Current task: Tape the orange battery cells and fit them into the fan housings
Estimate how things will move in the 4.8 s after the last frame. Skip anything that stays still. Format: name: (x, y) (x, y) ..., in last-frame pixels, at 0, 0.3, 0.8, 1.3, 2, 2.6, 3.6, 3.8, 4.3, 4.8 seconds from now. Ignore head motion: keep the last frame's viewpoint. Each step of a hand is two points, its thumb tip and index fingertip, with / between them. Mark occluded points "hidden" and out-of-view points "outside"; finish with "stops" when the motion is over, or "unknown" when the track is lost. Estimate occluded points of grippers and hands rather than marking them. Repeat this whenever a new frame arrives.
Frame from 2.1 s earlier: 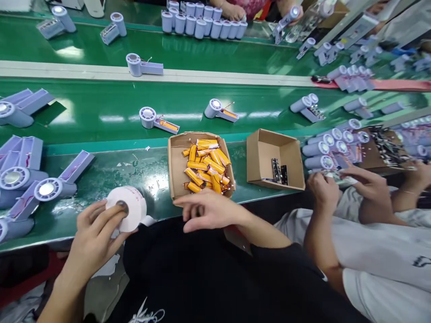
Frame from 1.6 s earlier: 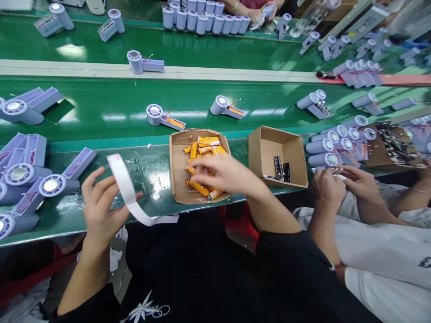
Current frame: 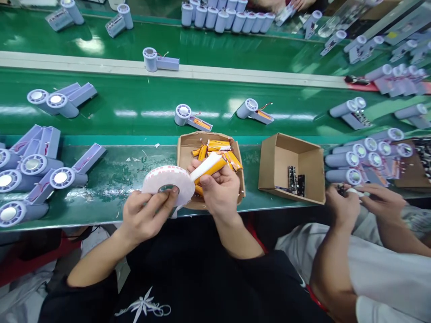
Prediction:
white tape roll: (168, 186) (150, 196) (141, 187) stops
orange battery cell: (209, 168) (275, 152) (251, 153) (224, 154) (155, 112) (160, 118) (168, 116) (175, 117) (194, 119) (215, 121)
lavender fan housing: (69, 102) (69, 102) (76, 103) (137, 122) (142, 120) (152, 120) (166, 120) (167, 120) (178, 122) (203, 118)
left hand: (168, 202)/(182, 196) (150, 213)/(159, 204) (96, 113)/(91, 107) (134, 125)/(139, 126) (145, 115)/(147, 115) (150, 112)/(154, 114) (161, 110)/(163, 111) (163, 110)/(165, 111) (169, 110)/(172, 109) (132, 200)/(140, 189)
right hand: (201, 173)/(196, 158) (269, 154)/(267, 143) unknown

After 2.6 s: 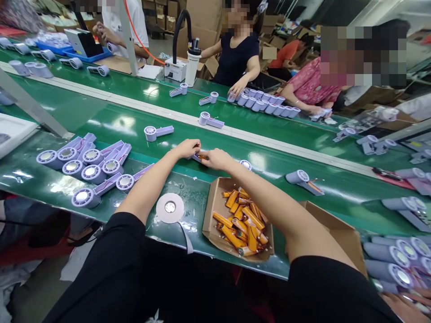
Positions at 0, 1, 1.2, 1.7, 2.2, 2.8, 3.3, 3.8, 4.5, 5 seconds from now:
white tape roll: (170, 207) (170, 207) (170, 207) (170, 207) (168, 207) (163, 198) (183, 206) (202, 226) (200, 222) (180, 212)
orange battery cell: (203, 156) (210, 157) (215, 159) (232, 166) (255, 175) stops
orange battery cell: hidden hidden hidden hidden hidden hidden (264, 207) (248, 214) (250, 216) (285, 219)
lavender fan housing: (198, 156) (208, 160) (209, 160) (216, 163) (248, 171) stops
left hand: (197, 150)/(199, 152) (205, 151)/(206, 152) (206, 151)/(208, 152) (211, 152)/(213, 152) (166, 217)/(175, 209) (173, 215)/(178, 206) (181, 220)/(187, 216) (193, 232)/(210, 231) (195, 236)/(216, 237) (178, 226)/(184, 213)
right hand: (202, 161)/(198, 156) (206, 156)/(206, 156) (205, 156)/(208, 159) (209, 159)/(209, 161) (236, 209)/(237, 210) (205, 252)/(207, 247) (255, 198)/(246, 186) (239, 227)/(247, 224) (233, 230)/(231, 214) (279, 224)/(292, 213)

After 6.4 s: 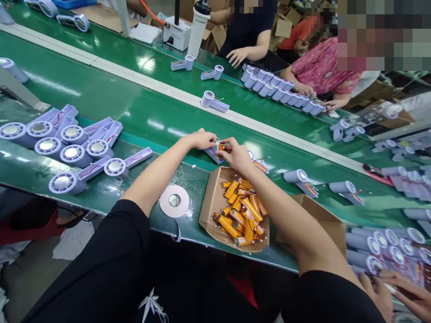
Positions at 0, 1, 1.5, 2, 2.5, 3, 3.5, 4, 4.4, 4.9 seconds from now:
white tape roll: (174, 201) (177, 201) (178, 199) (180, 188) (185, 201) (193, 203) (178, 215) (169, 206) stops
orange battery cell: (222, 148) (243, 168) stops
orange battery cell: hidden hidden hidden (231, 185) (238, 196) (223, 212) (325, 198) (239, 211) (236, 212) (205, 131)
lavender fan housing: (212, 151) (247, 157) stops
lavender fan housing: (125, 163) (125, 163) (125, 163) (125, 163) (125, 163) (125, 163) (125, 163) (134, 158) (187, 136) (191, 139)
left hand: (213, 145)/(210, 147) (186, 196)/(190, 186) (172, 207)/(176, 205) (173, 200)/(180, 196) (171, 209)/(188, 209) (178, 214)/(201, 211) (178, 237)/(188, 225) (137, 164)/(134, 164) (186, 137)/(185, 136) (191, 131)/(191, 131)
right hand: (215, 151)/(218, 143) (254, 204)/(247, 197) (177, 265)/(183, 268) (226, 183)/(236, 182) (243, 201)/(234, 184) (216, 221)/(215, 194) (237, 208)/(253, 178) (230, 219)/(246, 209) (231, 216)/(243, 204) (202, 136)/(202, 123)

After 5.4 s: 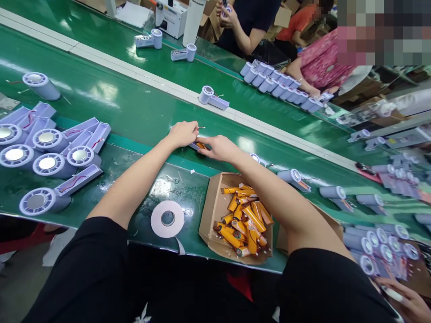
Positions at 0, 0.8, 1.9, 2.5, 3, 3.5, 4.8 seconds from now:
white tape roll: (168, 219) (166, 216) (176, 210) (168, 202) (183, 205) (195, 209) (191, 214)
orange battery cell: (203, 145) (221, 147) (282, 177) stops
lavender fan housing: (193, 144) (211, 143) (277, 177) stops
left hand: (194, 133)/(196, 132) (155, 230)/(166, 214) (171, 230)/(184, 229) (176, 214)/(171, 203) (184, 221)/(187, 214) (192, 225)/(199, 220) (188, 230)/(200, 225)
right hand: (199, 150)/(193, 142) (203, 146)/(199, 143) (229, 297)/(222, 261) (244, 208)/(244, 204) (248, 214)/(251, 216) (233, 195)/(232, 185) (272, 233)/(269, 223)

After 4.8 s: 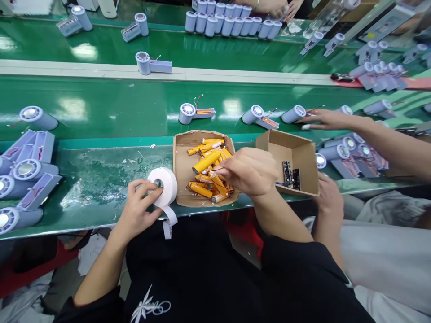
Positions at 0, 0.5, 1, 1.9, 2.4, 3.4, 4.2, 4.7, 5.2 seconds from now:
white tape roll: (162, 187) (170, 193) (171, 195) (177, 196) (174, 192) (133, 183) stops
orange battery cell: (207, 161) (202, 188) (200, 190) (198, 192) (200, 190) (205, 175) (200, 168) (158, 109) (160, 121)
lavender fan housing: (34, 165) (34, 165) (34, 165) (34, 165) (34, 165) (31, 168) (133, 115) (151, 119) (155, 122)
left hand: (161, 200)/(165, 192) (165, 203)/(173, 198) (166, 206)/(176, 200) (167, 203)/(185, 203) (167, 203)/(180, 204) (94, 147)/(85, 142) (132, 120)/(136, 124) (153, 110)/(156, 116) (159, 110)/(161, 113)
right hand: (212, 170)/(216, 164) (225, 162)/(218, 169) unknown

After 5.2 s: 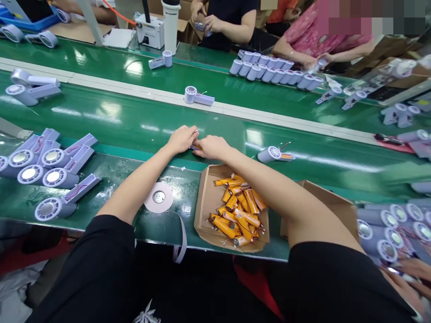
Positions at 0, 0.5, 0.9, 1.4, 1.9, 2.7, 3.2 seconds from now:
white tape roll: (159, 197) (159, 195) (163, 203) (176, 204) (184, 212) (198, 225) (147, 202)
orange battery cell: (197, 145) (225, 161) stops
orange battery cell: hidden hidden (226, 225) (219, 226) (215, 226) (259, 202) (254, 219)
lavender fan housing: (193, 145) (215, 154) stops
left hand: (196, 133)/(196, 136) (160, 202)/(165, 192) (165, 215)/(166, 215) (170, 213)/(179, 215) (173, 220)/(186, 224) (188, 238)/(196, 226) (84, 197)/(84, 192)
right hand: (194, 151)/(193, 146) (244, 203)/(236, 199) (173, 269)/(181, 271) (213, 228)/(217, 226) (206, 228)/(201, 204) (258, 197)/(263, 190) (241, 217)/(255, 205)

